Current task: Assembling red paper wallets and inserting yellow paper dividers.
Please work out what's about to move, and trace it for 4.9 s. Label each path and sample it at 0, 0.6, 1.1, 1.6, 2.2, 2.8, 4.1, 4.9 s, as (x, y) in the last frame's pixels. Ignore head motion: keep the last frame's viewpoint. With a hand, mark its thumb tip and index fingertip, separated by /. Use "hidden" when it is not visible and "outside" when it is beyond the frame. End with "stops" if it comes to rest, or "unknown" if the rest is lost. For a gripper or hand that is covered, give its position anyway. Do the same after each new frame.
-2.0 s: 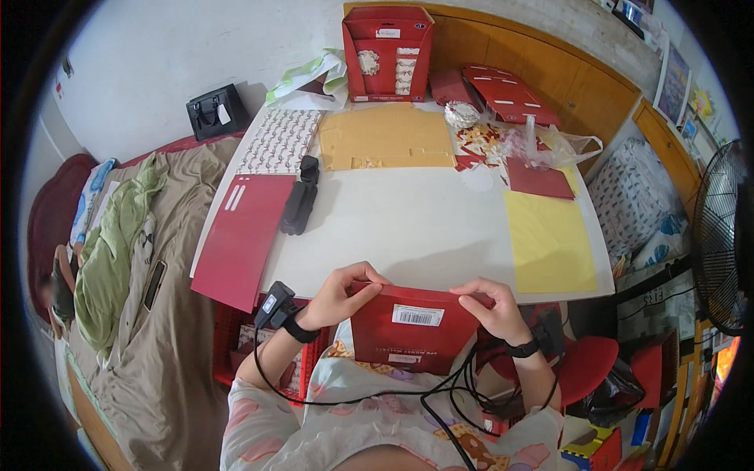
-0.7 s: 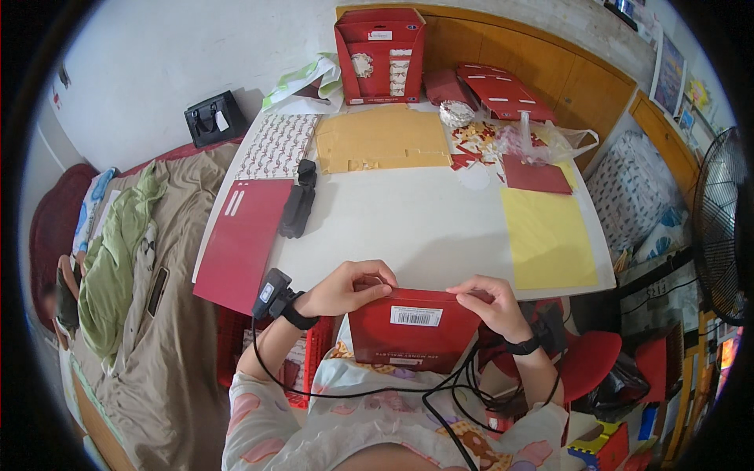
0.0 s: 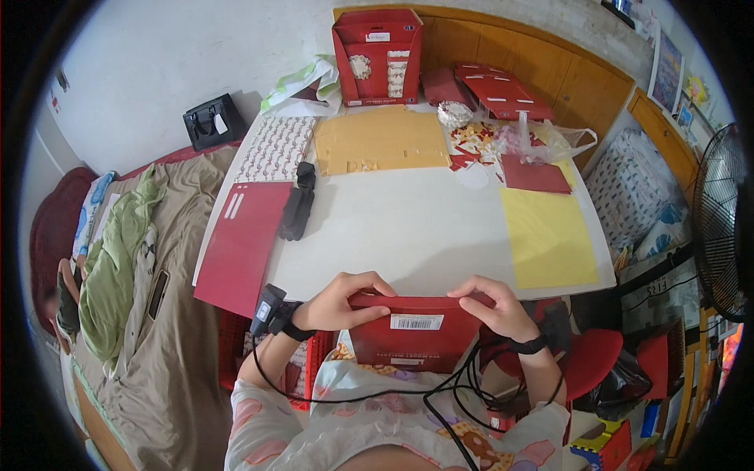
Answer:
red money wallet package: (413, 333) (422, 223) (420, 243) (423, 250) (424, 246) (423, 244) (425, 244) (429, 213)
left hand: (384, 309)/(391, 298) (341, 249)/(369, 204) (386, 311)/(399, 289) (393, 318)/(409, 296) (409, 310)/(416, 292) (404, 315)/(413, 297) (388, 310)/(392, 293) (358, 142)/(363, 130)
right hand: (463, 299)/(455, 297) (508, 234)/(494, 223) (449, 310)/(445, 298) (446, 317)/(450, 298) (446, 311)/(443, 290) (445, 309)/(445, 297) (471, 303)/(475, 289) (532, 163)/(528, 150)

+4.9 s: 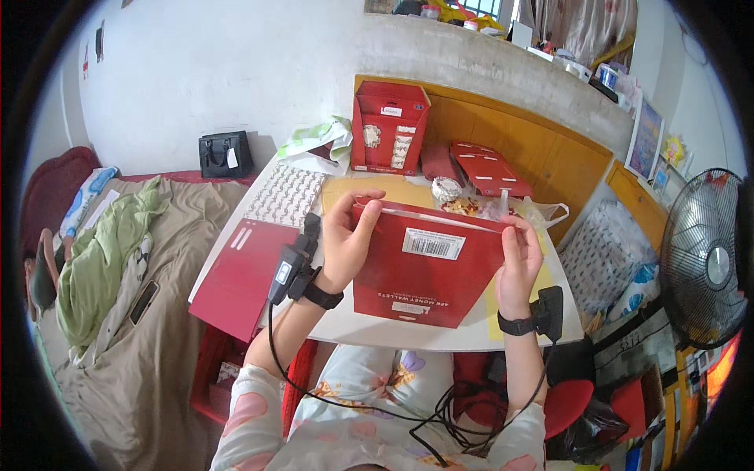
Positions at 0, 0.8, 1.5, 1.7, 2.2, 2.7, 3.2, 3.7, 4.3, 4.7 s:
red money wallet package: (424, 264) (420, 277) (411, 291) (413, 289) (422, 261) (417, 266) stops
left hand: (378, 202)/(381, 193) (363, 208)/(376, 214) (385, 220)/(378, 223) (386, 225)/(378, 228) (347, 196)/(374, 198) (350, 214)/(367, 209) (365, 214)/(376, 214) (362, 211)/(374, 217) (381, 213)/(377, 212) (390, 215)/(380, 214)
right hand: (506, 230)/(504, 220) (504, 245)/(490, 232) (486, 249)/(473, 241) (476, 259)/(463, 251) (489, 226)/(486, 218) (483, 238)/(485, 228) (482, 238)/(487, 231) (494, 246)/(486, 239) (489, 238)/(477, 228) (486, 238)/(475, 228)

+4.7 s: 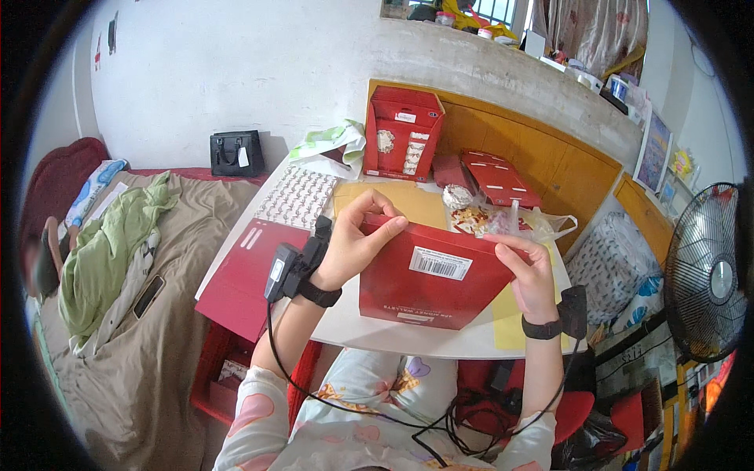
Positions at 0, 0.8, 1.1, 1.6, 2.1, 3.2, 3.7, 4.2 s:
red money wallet package: (429, 273) (426, 276) (427, 275) (426, 271) (428, 271) (412, 293) stops
left hand: (404, 222)/(394, 220) (395, 232)/(402, 226) (400, 235)/(402, 233) (399, 236)/(395, 236) (402, 243)/(395, 240) (397, 349)/(403, 331) (396, 348)/(409, 333) (376, 342)/(387, 330)
right hand: (497, 248)/(487, 238) (486, 265)/(492, 250) (485, 260)/(493, 254) (483, 260)/(489, 260) (481, 265)/(489, 263) (427, 346)/(426, 331) (421, 348)/(420, 336) (439, 346)/(439, 338)

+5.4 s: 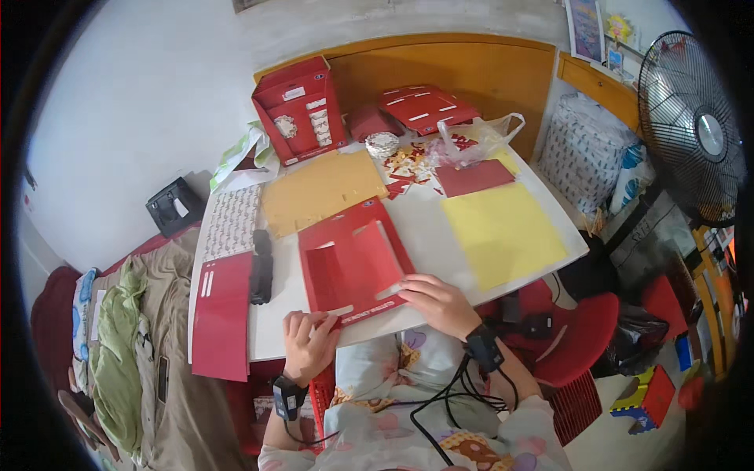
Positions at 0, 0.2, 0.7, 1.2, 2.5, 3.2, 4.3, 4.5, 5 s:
red money wallet package: (352, 261) (346, 268) (341, 268) (341, 268) (341, 268) (341, 268) (335, 260) (334, 258) (332, 245)
yellow paper sheet: (504, 232) (504, 232) (498, 262) (458, 261) (439, 279) (483, 257) (494, 254) stops
left hand: (334, 331)/(335, 319) (352, 332)/(353, 322) (441, 279)/(458, 278) (422, 265)/(430, 250) (412, 288)/(434, 278) (447, 231)/(460, 229) (343, 309)/(346, 295) (337, 299)/(339, 282) (321, 289)/(323, 268)
right hand: (412, 306)/(403, 294) (429, 316)/(425, 288) (509, 308)/(502, 292) (472, 302)/(478, 273) (474, 277)/(482, 271) (488, 282)/(502, 257) (387, 305)/(369, 286) (375, 278)/(362, 269) (362, 286)/(372, 268)

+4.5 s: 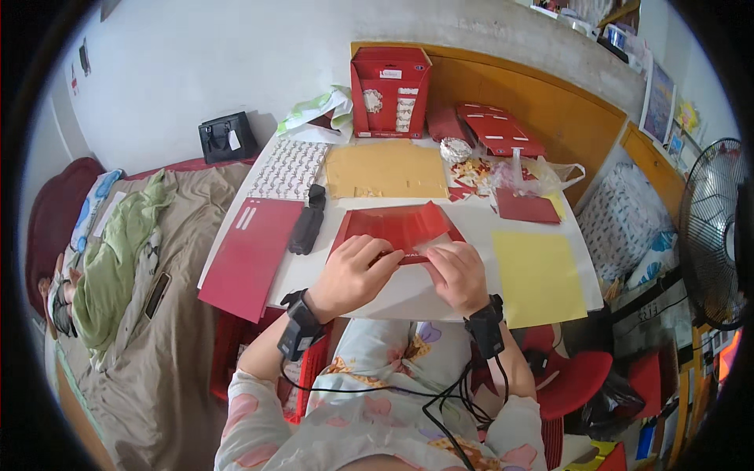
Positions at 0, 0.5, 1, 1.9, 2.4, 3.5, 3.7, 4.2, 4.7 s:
red money wallet package: (396, 233) (401, 220) (401, 222) (402, 224) (403, 226) (412, 244) (406, 247) (392, 257) (392, 257)
left hand: (390, 269)/(400, 254) (381, 254)/(394, 236) (382, 263)/(392, 241) (388, 262)/(413, 236) (388, 261)/(423, 232) (394, 279)/(406, 268) (389, 302)/(406, 283) (374, 312)/(380, 291) (379, 289)/(364, 257)
right hand: (429, 263)/(427, 249) (420, 265)/(436, 251) (420, 249)/(421, 248) (421, 251)/(420, 248) (418, 247)/(415, 242) (427, 277)/(422, 271) (443, 294)/(438, 287) (459, 274)/(457, 254) (452, 248)/(457, 231)

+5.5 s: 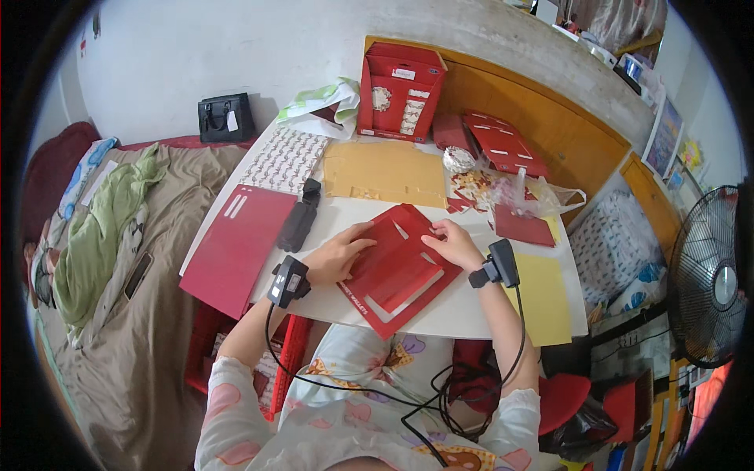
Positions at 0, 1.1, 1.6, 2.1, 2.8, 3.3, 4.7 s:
left hand: (357, 258)/(373, 244) (399, 293)/(399, 253) (403, 284)/(398, 256) (379, 284)/(384, 246) (364, 269)/(369, 244) (378, 276)/(385, 253) (374, 279)/(384, 255)
right hand: (421, 240)/(433, 225) (424, 273)/(418, 263) (432, 266)/(439, 247) (406, 282)/(407, 265) (407, 277)/(408, 265) (399, 273)/(399, 261) (467, 257)/(472, 238)

